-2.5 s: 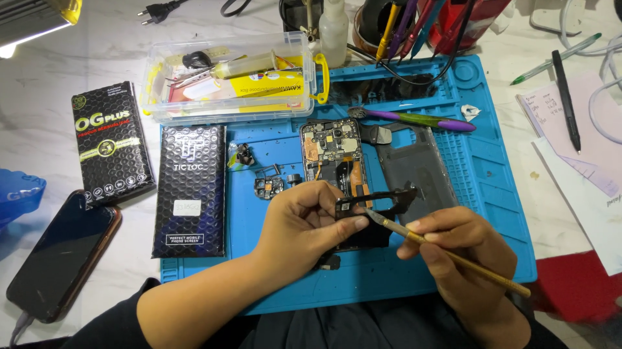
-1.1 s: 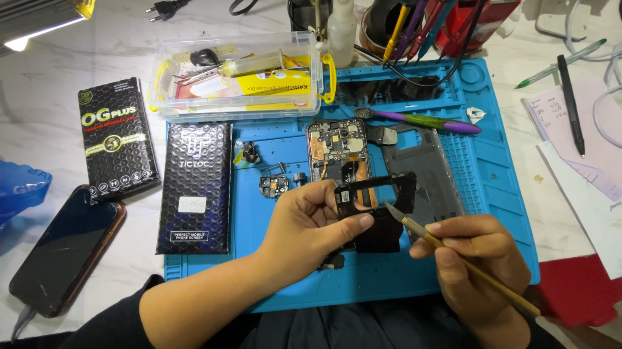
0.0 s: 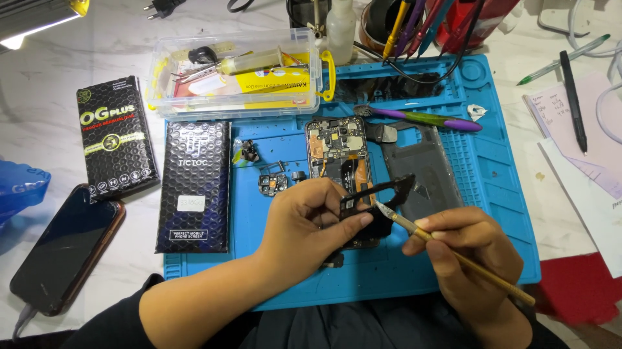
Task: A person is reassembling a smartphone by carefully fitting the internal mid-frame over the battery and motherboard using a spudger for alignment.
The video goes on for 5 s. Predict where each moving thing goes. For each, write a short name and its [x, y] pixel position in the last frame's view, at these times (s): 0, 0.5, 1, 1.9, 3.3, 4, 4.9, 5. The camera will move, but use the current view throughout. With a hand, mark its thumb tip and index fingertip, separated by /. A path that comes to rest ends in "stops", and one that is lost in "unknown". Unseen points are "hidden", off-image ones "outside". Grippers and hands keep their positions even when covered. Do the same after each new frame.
black plastic phone mid-frame cover: [377, 206] [376, 205] [377, 208] [382, 213] [358, 207] [359, 207] [360, 198] [359, 200]
gold-handled craft knife: [453, 255] [455, 253] [452, 256] [448, 255] [420, 269] [422, 269] [435, 262] [432, 262]
left hand: [367, 219]/[328, 224] [363, 215]/[330, 221] [366, 218]/[330, 222] [374, 225]/[331, 228] [360, 212]/[336, 221] [359, 211]/[334, 220] [354, 208]/[335, 190] [353, 208]/[347, 186]
right hand: [432, 241]/[444, 245] [438, 241]/[441, 241] [435, 243]/[441, 244] [427, 243]/[437, 247] [401, 256]/[412, 265] [403, 252]/[414, 261] [408, 247]/[419, 249] [408, 247]/[419, 249]

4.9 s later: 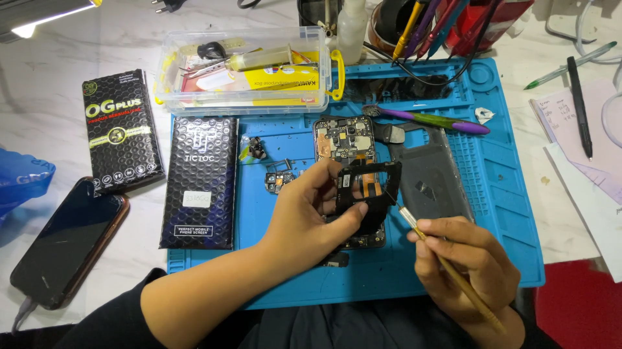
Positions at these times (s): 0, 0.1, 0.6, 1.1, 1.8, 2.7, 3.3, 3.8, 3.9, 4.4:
black plastic phone mid-frame cover: [370, 197] [370, 198] [363, 205] [363, 207] [381, 236] [383, 221] [396, 209] [392, 211] [385, 210] [375, 177]
gold-handled craft knife: [445, 262] [442, 262] [442, 266] [437, 266] [477, 245] [458, 248] [455, 255] [459, 253] [452, 255] [496, 260]
left hand: [364, 207]/[346, 188] [363, 206]/[357, 185] [353, 191]/[362, 183] [357, 194]/[363, 180] [381, 240]/[388, 205] [385, 242]/[387, 228] [387, 251]/[377, 240] [393, 261]/[392, 237] [392, 257]/[392, 240] [364, 218]/[362, 203]
right hand: [419, 246]/[430, 249] [418, 247]/[429, 248] [415, 247]/[425, 250] [412, 248]/[419, 250] [457, 235]/[447, 221] [426, 233]/[428, 223] [414, 249]/[452, 220] [419, 239]/[460, 215] [409, 243]/[455, 220] [563, 306]/[524, 225]

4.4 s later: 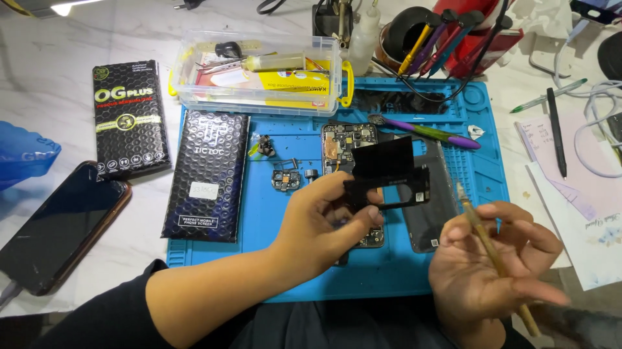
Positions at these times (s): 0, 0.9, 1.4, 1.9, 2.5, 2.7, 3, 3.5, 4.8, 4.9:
black plastic phone mid-frame cover: [388, 176] [401, 191] [391, 182] [395, 184] [392, 180] [388, 179] [387, 179] [388, 178] [400, 192] [398, 192]
gold-handled craft knife: [494, 256] [441, 283] [462, 276] [452, 277] [457, 280] [467, 274] [464, 278] [470, 273] [474, 255] [470, 256]
left hand: [376, 214]/[374, 201] [381, 226]/[358, 220] [381, 222]/[356, 213] [381, 224]/[360, 214] [382, 225]/[363, 212] [380, 222]/[361, 211] [380, 222]/[364, 210] [381, 223]/[363, 211] [380, 219]/[379, 207] [384, 222]/[376, 206]
right hand: [554, 293]/[517, 226] [418, 266]/[428, 265] [434, 247]/[445, 251] [421, 253]/[434, 256] [427, 255]/[440, 258] [439, 248]/[451, 253] [436, 247]/[450, 251] [438, 241]/[452, 247] [441, 235]/[454, 234] [438, 236]/[452, 235]

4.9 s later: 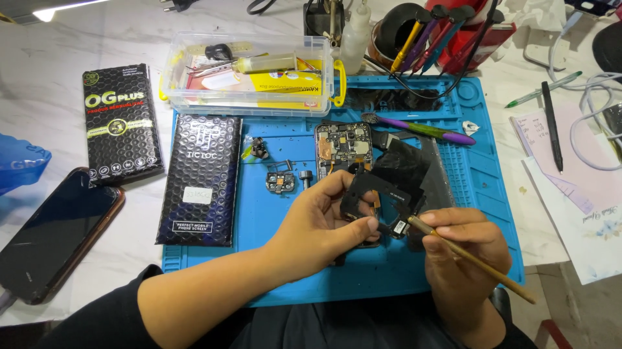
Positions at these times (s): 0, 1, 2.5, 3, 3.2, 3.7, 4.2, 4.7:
black plastic phone mid-frame cover: [389, 190] [372, 185] stops
gold-handled craft knife: [463, 253] [460, 254] [457, 262] [458, 261] [462, 259] [461, 261] [458, 263] [458, 265]
right hand: [430, 233]/[444, 232] [423, 232]/[431, 237] [414, 242]/[426, 243] [416, 241]/[424, 239] [420, 238]/[429, 239] [416, 239]/[428, 241] stops

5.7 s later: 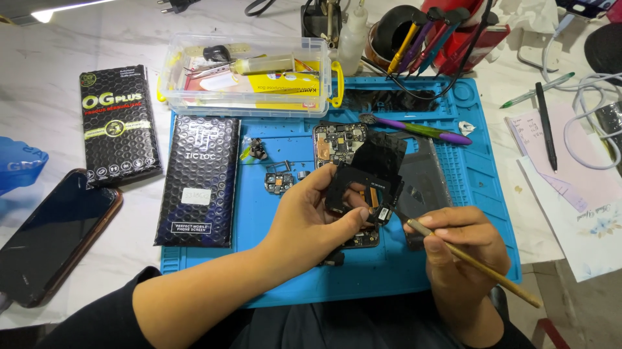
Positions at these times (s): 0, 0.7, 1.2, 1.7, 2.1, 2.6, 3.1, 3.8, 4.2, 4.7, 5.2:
black plastic phone mid-frame cover: [370, 182] [380, 194] [381, 187] [384, 185] [384, 186] [381, 185] [384, 202] [379, 202] [381, 206] stops
gold-handled craft knife: [466, 258] [461, 255] [459, 253] [461, 255] [460, 256] [462, 247] [465, 245] [432, 266] [441, 263] [446, 258] [448, 262]
left hand: [366, 210]/[359, 195] [368, 217]/[362, 210] [373, 222]/[366, 188] [372, 220]/[371, 199] [369, 218]/[371, 198] [368, 215]/[368, 196] [369, 211]/[366, 201] [366, 208]/[364, 194] [368, 214]/[367, 200] stops
right hand: [432, 237]/[439, 234] [425, 237]/[433, 233] [419, 235]/[432, 232] [420, 235]/[430, 236] [418, 237]/[428, 239] [410, 231]/[427, 228] [424, 230]/[444, 225] [401, 244]/[409, 252] [410, 243]/[422, 253] [415, 239]/[427, 249] [416, 237]/[430, 248]

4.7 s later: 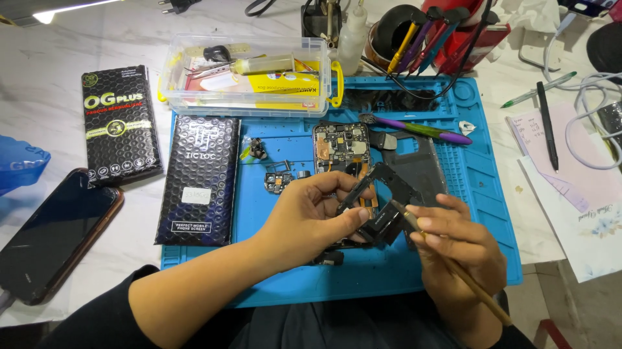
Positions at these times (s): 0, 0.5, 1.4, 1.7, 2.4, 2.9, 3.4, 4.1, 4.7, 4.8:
black plastic phone mid-frame cover: [382, 207] [381, 206] [381, 209] [376, 212] [367, 217] [369, 220] [369, 222] [369, 225] stops
gold-handled craft knife: [446, 258] [448, 262] [455, 262] [474, 246] [474, 240] [475, 237] [474, 234] [471, 233] stops
left hand: [368, 213]/[370, 198] [368, 212]/[371, 199] [369, 213]/[366, 202] [374, 220]/[367, 203] [373, 219]/[368, 202] [373, 221]/[369, 207] [372, 223]/[370, 207] stops
right hand: [415, 239]/[427, 248] [416, 236]/[430, 248] [419, 236]/[437, 241] [435, 230]/[447, 224] [439, 227]/[439, 224] [441, 226]/[441, 225] [439, 222]/[440, 223] stops

